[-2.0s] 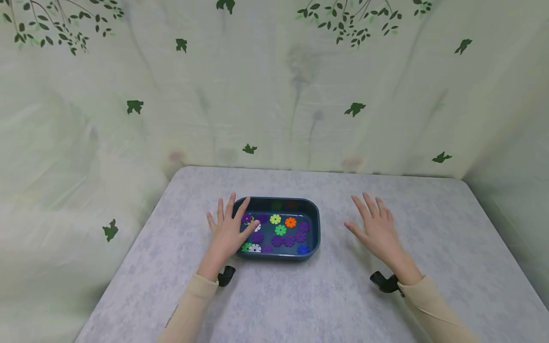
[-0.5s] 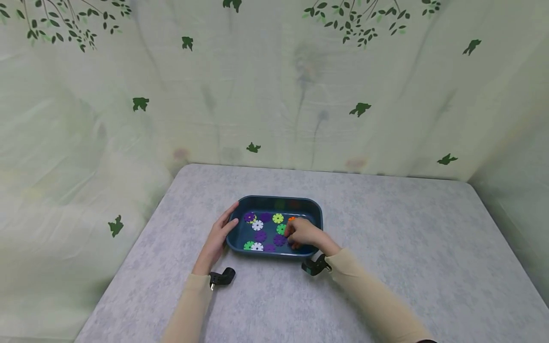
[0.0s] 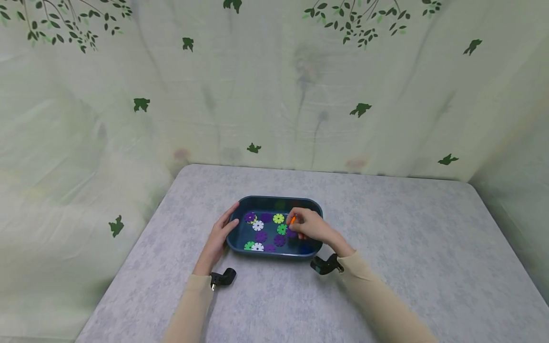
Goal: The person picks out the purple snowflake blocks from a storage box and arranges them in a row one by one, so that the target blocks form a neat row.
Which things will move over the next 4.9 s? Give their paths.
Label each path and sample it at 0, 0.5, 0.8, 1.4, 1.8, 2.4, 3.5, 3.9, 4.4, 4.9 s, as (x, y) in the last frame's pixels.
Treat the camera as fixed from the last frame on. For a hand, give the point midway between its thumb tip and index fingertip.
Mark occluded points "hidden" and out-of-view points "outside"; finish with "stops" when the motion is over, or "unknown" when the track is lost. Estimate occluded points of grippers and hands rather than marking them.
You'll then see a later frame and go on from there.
purple snowflake block: (292, 233) (332, 217) (336, 226) stops
purple snowflake block: (280, 241) (280, 241) (280, 241) (280, 241) (280, 241) (279, 241) (331, 217) (351, 228) stops
right hand: (281, 226) (324, 212) (329, 222) (305, 210) (276, 224) (268, 239) (323, 213) (344, 223) (335, 214) (285, 219)

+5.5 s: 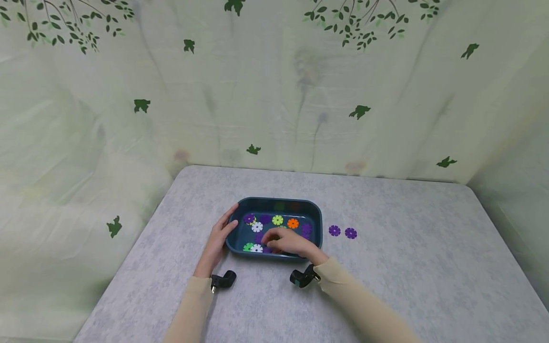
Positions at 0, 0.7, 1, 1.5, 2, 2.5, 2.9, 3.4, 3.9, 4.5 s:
purple snowflake block: (269, 250) (280, 245) (303, 227) (356, 226) (367, 235) stops
purple snowflake block: (259, 238) (259, 238) (259, 238) (259, 238) (259, 238) (259, 238) (259, 238) (259, 239) (268, 236) (321, 216)
right hand: (257, 244) (269, 237) (293, 221) (349, 220) (360, 227) (301, 218) (255, 234) (249, 238) (258, 236) (313, 212)

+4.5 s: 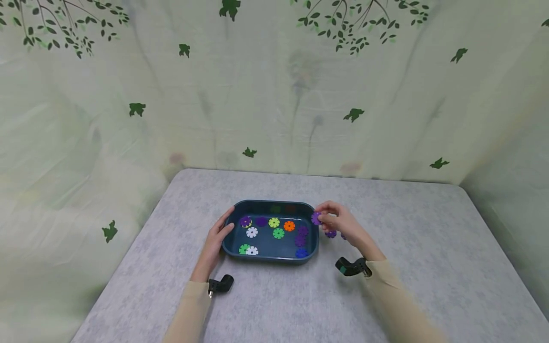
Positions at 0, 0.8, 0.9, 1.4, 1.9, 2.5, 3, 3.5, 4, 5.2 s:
purple snowflake block: (317, 218) (381, 238) stops
purple snowflake block: (300, 241) (300, 241) (300, 241) (300, 241) (300, 241) (300, 241) (300, 241) (297, 242) (295, 244) (283, 248)
right hand: (309, 214) (374, 232) (373, 230) (320, 214) (280, 221) (281, 233) (284, 239) (286, 237) (282, 242) (272, 245)

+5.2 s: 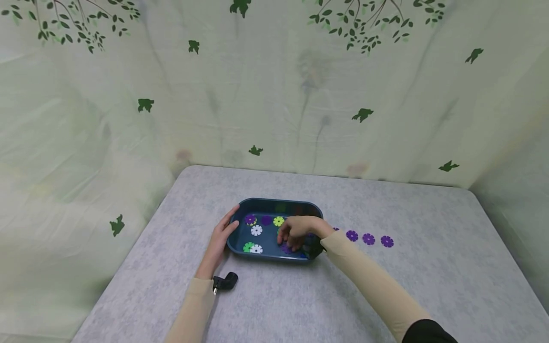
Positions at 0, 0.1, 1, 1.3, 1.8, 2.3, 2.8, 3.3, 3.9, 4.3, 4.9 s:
purple snowflake block: (288, 248) (288, 248) (294, 229) (326, 215) (388, 226) (408, 245) stops
purple snowflake block: (310, 231) (310, 231) (310, 231) (310, 231) (310, 231) (310, 231) (310, 231) hidden hidden hidden (298, 239)
right hand: (277, 244) (276, 246) (284, 224) (315, 210) (380, 221) (400, 237) (338, 212) (293, 217) (288, 225) (284, 231) (284, 234)

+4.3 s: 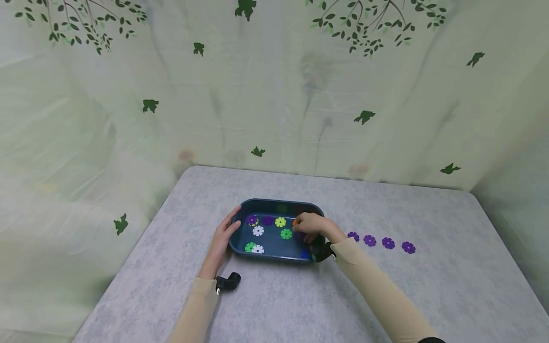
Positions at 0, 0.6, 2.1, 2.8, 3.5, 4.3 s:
purple snowflake block: hidden (300, 239) (412, 235) (427, 250) stops
right hand: (286, 231) (286, 235) (404, 230) (395, 226) (299, 209) (258, 219)

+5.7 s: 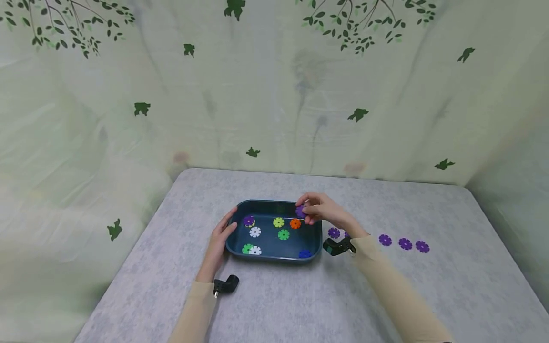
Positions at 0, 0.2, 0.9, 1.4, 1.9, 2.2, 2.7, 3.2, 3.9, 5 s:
purple snowflake block: (302, 212) (325, 209) (412, 235) (442, 250) stops
purple snowflake block: (249, 221) (249, 221) (249, 221) (249, 221) (249, 221) (249, 221) (249, 221) (249, 221) (243, 227) (262, 222)
right hand: (291, 207) (315, 206) (403, 231) (436, 244) (384, 216) (332, 210) (263, 211) (239, 214) (237, 220) (252, 216)

